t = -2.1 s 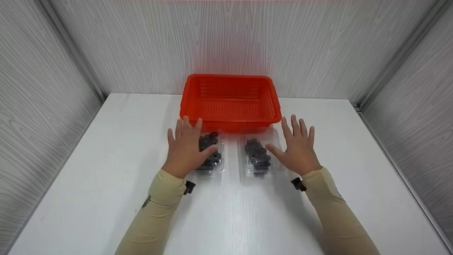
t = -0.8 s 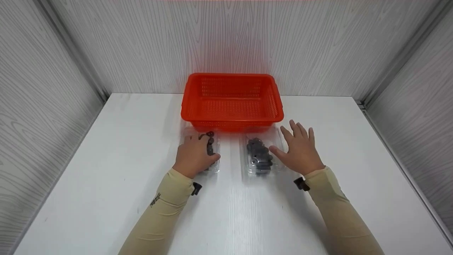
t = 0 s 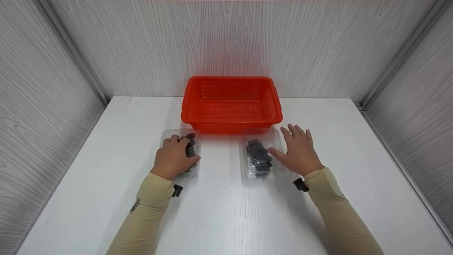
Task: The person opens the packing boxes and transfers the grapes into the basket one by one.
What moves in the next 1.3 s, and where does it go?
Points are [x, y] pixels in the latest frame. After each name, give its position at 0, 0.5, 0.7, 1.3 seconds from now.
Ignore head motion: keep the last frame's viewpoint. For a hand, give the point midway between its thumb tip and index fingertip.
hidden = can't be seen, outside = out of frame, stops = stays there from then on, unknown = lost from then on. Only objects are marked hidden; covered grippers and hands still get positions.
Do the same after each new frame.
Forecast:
clear plastic box full of dark grapes: [180, 154] [170, 154] [163, 153] [161, 152]
left hand: [191, 145] [179, 145] [174, 145] [188, 137]
right hand: [273, 135] [272, 137] [270, 139] [267, 148]

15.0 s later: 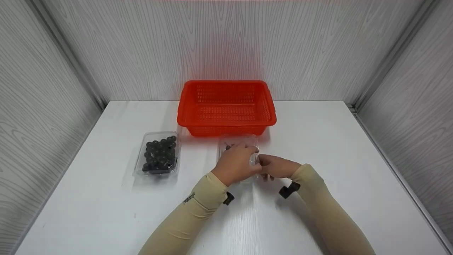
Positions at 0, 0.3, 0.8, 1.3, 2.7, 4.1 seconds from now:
left hand: [255, 156] [254, 152] [243, 147] [209, 142] [230, 159] [231, 161]
right hand: [252, 167] [255, 166] [256, 166] [256, 166] [248, 156] [240, 162]

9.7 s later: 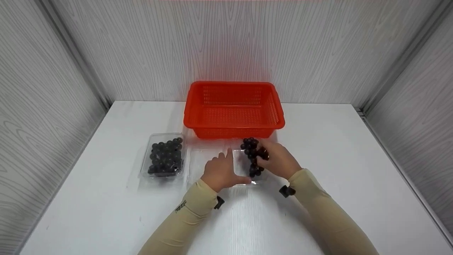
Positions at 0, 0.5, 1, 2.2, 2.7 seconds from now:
bunch of dark grapes: [253, 155] [256, 152] [257, 150] [262, 125] [260, 110]
right hand: [253, 151] [257, 149] [259, 147] [265, 123] [261, 105]

